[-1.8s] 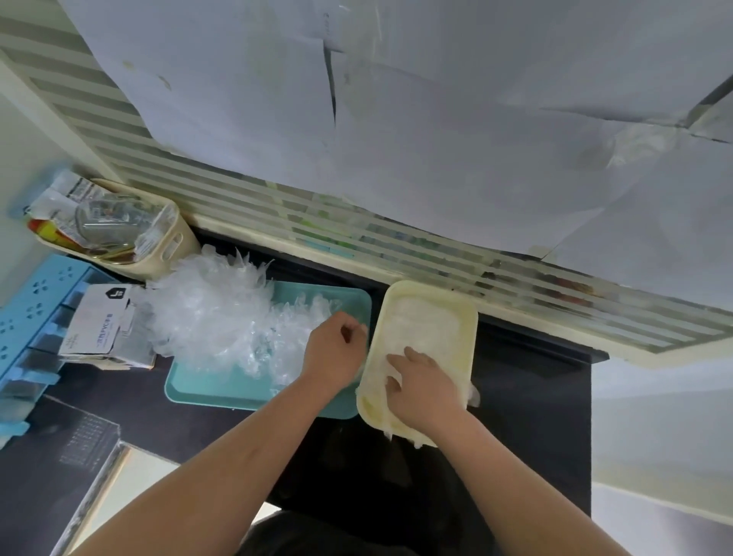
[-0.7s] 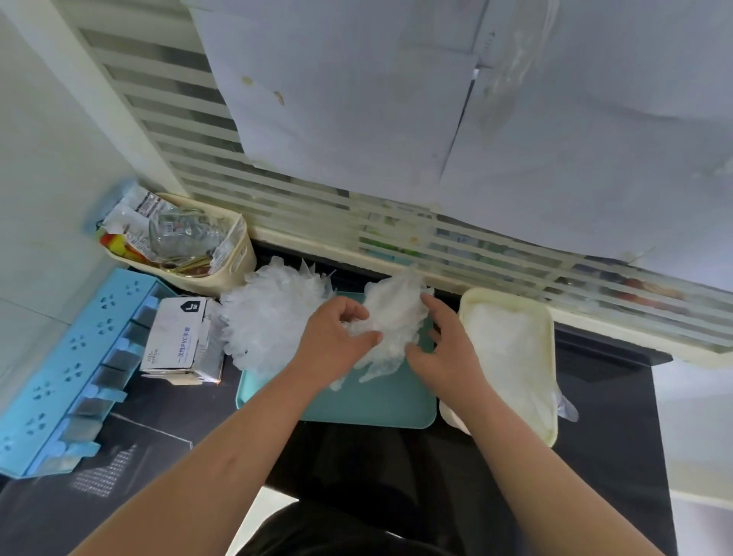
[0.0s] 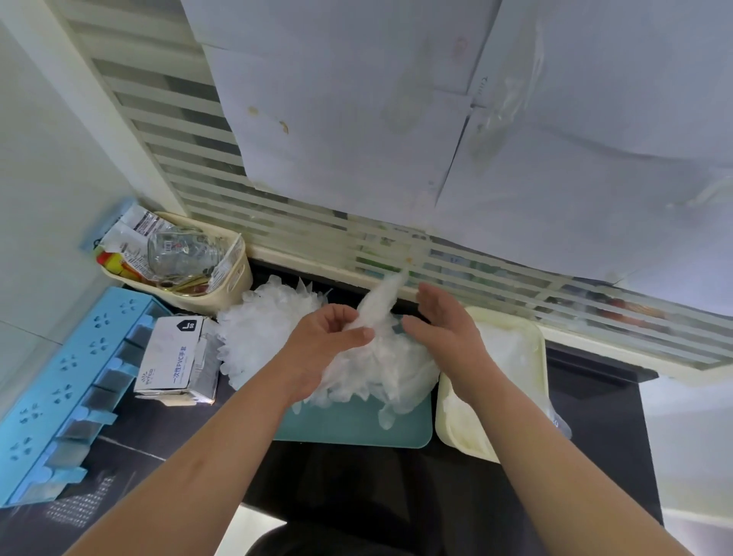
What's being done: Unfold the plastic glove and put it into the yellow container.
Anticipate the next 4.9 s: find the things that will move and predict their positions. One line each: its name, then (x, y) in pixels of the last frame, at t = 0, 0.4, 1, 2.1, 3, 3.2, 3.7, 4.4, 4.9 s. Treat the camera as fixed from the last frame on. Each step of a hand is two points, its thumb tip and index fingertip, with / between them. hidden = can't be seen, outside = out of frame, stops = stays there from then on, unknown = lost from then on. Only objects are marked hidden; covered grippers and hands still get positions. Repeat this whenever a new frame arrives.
small bunch of clear plastic gloves: (376, 361) (382, 363) (373, 354) (406, 350) (421, 343) (421, 343) (421, 343) (401, 342) (391, 359)
clear plastic glove: hidden hidden hidden (483, 372) (511, 394) (500, 396) (507, 376) hidden hidden
left hand: (371, 333)/(361, 326) (360, 298)/(385, 315) (354, 315)/(362, 322) (399, 293)/(406, 290) (492, 338)/(482, 325) (493, 360)/(473, 339) (470, 358)/(471, 349) (431, 361)/(407, 337) (380, 401)/(377, 383)
right hand: (401, 323)/(414, 285) (405, 321)/(403, 318) (447, 333)/(431, 333) (490, 338)/(471, 331) (548, 347)/(540, 349) (524, 348)/(518, 348) (488, 409)/(475, 375) (481, 361)/(468, 343) (409, 351)/(408, 331)

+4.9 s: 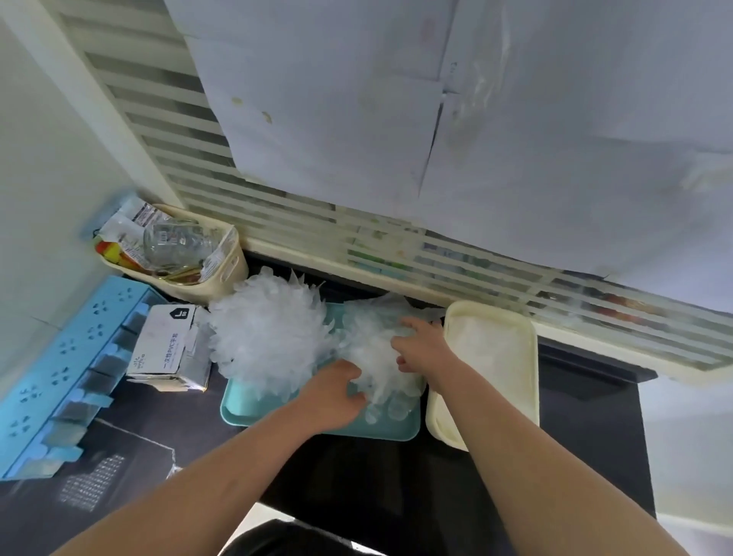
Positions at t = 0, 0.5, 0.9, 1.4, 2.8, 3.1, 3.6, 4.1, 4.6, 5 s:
small bunch of clear plastic gloves: (376, 350) (376, 359) (374, 366) (359, 379) (381, 352) (379, 357) (387, 360) (401, 375) (392, 376) (390, 374)
clear plastic glove: hidden hidden hidden hidden (425, 426) (431, 416) (485, 421) (500, 422) (497, 409) (506, 419)
left hand: (365, 392)/(363, 375) (347, 383)/(346, 368) (361, 375)/(344, 365) (356, 340)/(363, 340) (378, 352)/(381, 342) (372, 327)/(380, 300) (378, 316)/(371, 319) (432, 337)/(432, 312) (430, 337)/(430, 327) (449, 340)/(425, 321)
right hand: (394, 343)/(396, 323) (366, 384)/(375, 370) (375, 392)/(368, 377) (361, 326)/(378, 307) (426, 405)/(417, 396) (418, 387)/(410, 376) (456, 370)/(446, 368) (451, 343)/(450, 357) (478, 344)/(473, 350) (492, 362)/(484, 359)

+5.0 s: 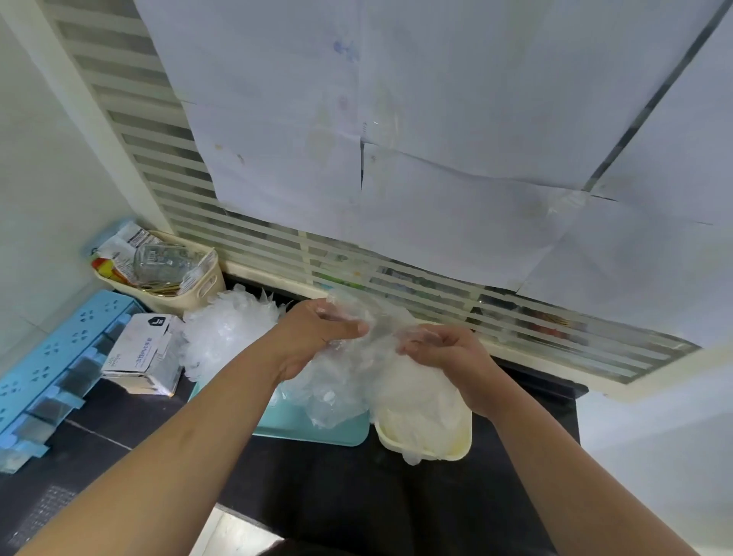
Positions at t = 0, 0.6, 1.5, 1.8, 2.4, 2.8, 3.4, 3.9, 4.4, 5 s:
small bunch of clear plastic gloves: (334, 373) (343, 376) (330, 344) stops
clear plastic glove: (412, 395) (431, 385) (481, 436) (448, 407) (440, 395) (440, 393) (427, 383) hidden hidden hidden
clear plastic glove: hidden hidden hidden hidden hidden (341, 392) (341, 392) (334, 389) (332, 373) (318, 378)
left hand: (370, 329)/(358, 320) (360, 310)/(364, 311) (426, 342)/(431, 327) (406, 300)/(429, 347) (407, 348)/(412, 336) (436, 394)/(440, 366) (417, 399)/(426, 371) (340, 425)/(345, 433) (323, 371)/(321, 357) (297, 320)/(308, 333)
right hand: (404, 348)/(396, 345) (448, 359)/(441, 359) (493, 407)/(483, 402) (474, 371)/(461, 366) (462, 348)/(460, 355) (437, 347)/(439, 350) (437, 401)/(428, 383) (404, 359)/(411, 366) (329, 366)/(348, 329) (341, 374)/(340, 378)

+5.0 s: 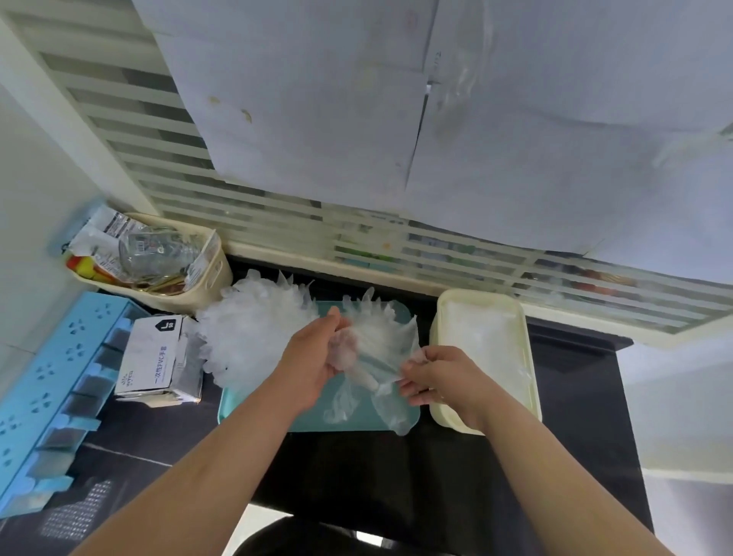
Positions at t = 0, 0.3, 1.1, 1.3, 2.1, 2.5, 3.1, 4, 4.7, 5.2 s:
small bunch of clear plastic gloves: (372, 321) (372, 321) (361, 340) (377, 338) (386, 330) (341, 327) hidden hidden hidden hidden
clear plastic glove: (376, 376) (390, 354) (425, 416) (418, 410) (388, 373) (390, 367) (389, 351) (514, 401) (488, 358) (489, 355)
left hand: (341, 313)/(353, 324) (369, 333)/(376, 337) (362, 363)/(367, 360) (375, 336)/(376, 338) (384, 318)/(386, 313) (340, 293)/(348, 295) (373, 298)/(388, 313) (499, 322)/(498, 329) (469, 312)/(472, 298) (477, 379)/(467, 324)
right hand: (401, 368)/(399, 372) (400, 374)/(398, 365) (417, 357)/(433, 381) (418, 360)/(428, 382) (395, 339)/(393, 345) (412, 345)/(415, 362) (408, 334)/(410, 341) (524, 378)/(513, 382) (492, 317)/(487, 322) (511, 331)/(497, 322)

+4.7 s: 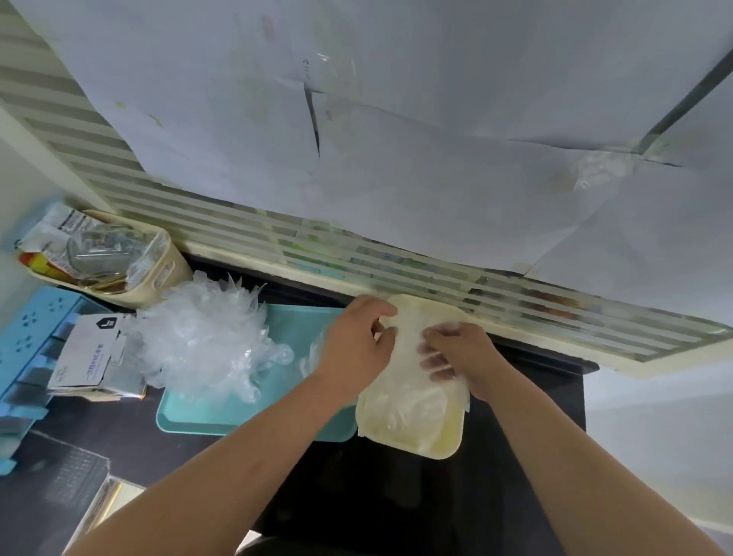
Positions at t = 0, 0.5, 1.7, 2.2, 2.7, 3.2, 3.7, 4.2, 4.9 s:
clear plastic glove: (315, 358) (315, 358) (287, 375) (219, 359) (188, 360) (353, 452) (438, 483) (443, 431) (431, 383)
left hand: (395, 330)/(399, 315) (416, 397)/(416, 337) (299, 356)/(298, 364) (261, 345)/(262, 354) (246, 316)/(243, 311) (355, 335)/(368, 328) (394, 368)/(401, 360) (421, 343)/(422, 332) (423, 385)/(422, 336)
right hand: (427, 334)/(423, 339) (438, 351)/(427, 341) (329, 380)/(324, 354) (310, 419)/(317, 407) (318, 382)/(309, 378) (369, 384)/(369, 385) (416, 408)/(425, 409) (443, 395)/(445, 398) (424, 346)/(431, 325)

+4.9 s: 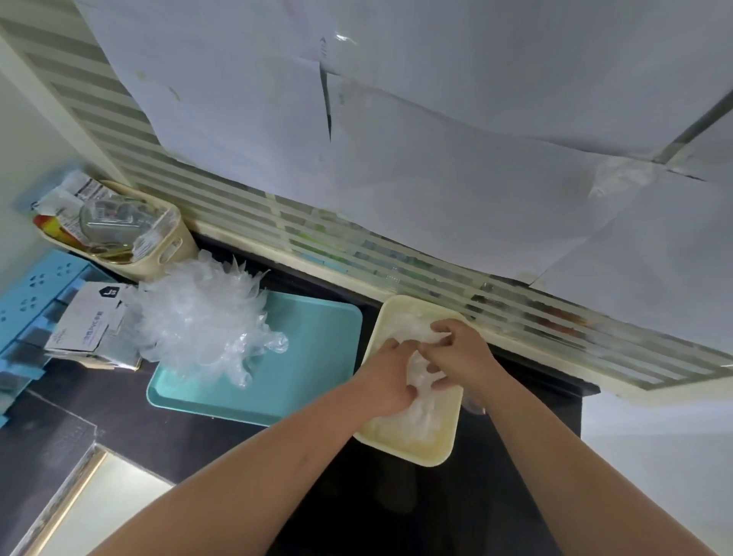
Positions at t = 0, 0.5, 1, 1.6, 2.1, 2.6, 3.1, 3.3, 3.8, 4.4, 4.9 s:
large pile of clear plastic gloves: (203, 318) (203, 318) (203, 318) (238, 325) (265, 328) (241, 322) (223, 315) (195, 304) (139, 296) stops
handful of clear plastic gloves: hidden hidden hidden hidden hidden hidden hidden (271, 334) (286, 331) (266, 346) (275, 352)
left hand: (415, 387)/(419, 338) (405, 409)/(411, 363) (316, 328)/(326, 312) (234, 350)/(226, 304) (247, 297)/(256, 291) (259, 340)/(268, 330) (270, 362)/(262, 307) (271, 344)/(258, 272) (264, 321)/(271, 317) (230, 312)/(227, 285) (252, 295)/(255, 307)
right hand: (420, 348)/(429, 328) (445, 374)/(437, 366) (365, 332)/(360, 320) (261, 346)/(273, 326) (292, 331)/(312, 338) (284, 390)/(297, 352) (309, 316)/(291, 333) (308, 287)/(285, 304) (325, 279)/(304, 304) (300, 329)/(299, 302) (314, 306)/(323, 300)

